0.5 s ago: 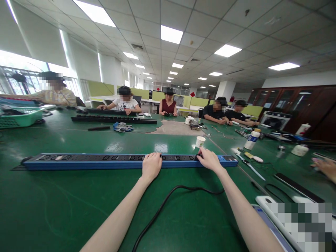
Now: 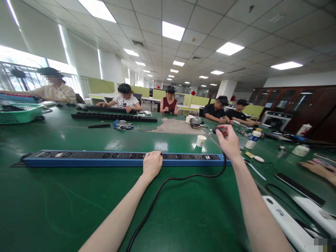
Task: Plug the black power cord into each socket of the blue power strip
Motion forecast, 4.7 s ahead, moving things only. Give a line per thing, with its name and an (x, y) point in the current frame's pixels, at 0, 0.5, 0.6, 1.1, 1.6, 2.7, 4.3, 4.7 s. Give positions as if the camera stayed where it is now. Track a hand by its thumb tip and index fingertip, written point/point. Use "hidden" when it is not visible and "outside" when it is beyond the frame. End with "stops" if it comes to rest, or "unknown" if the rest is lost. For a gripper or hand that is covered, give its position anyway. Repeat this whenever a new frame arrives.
black power cord: (176, 179) (182, 186) (182, 187) (182, 186) (181, 187) (188, 188) (192, 186) (182, 186)
right hand: (217, 133)/(218, 130) (221, 154)/(222, 153) (220, 155)/(221, 153) (219, 155)/(218, 154) (218, 155)/(219, 154) (225, 156)/(226, 155) (237, 159)/(231, 154) (238, 165)/(230, 159)

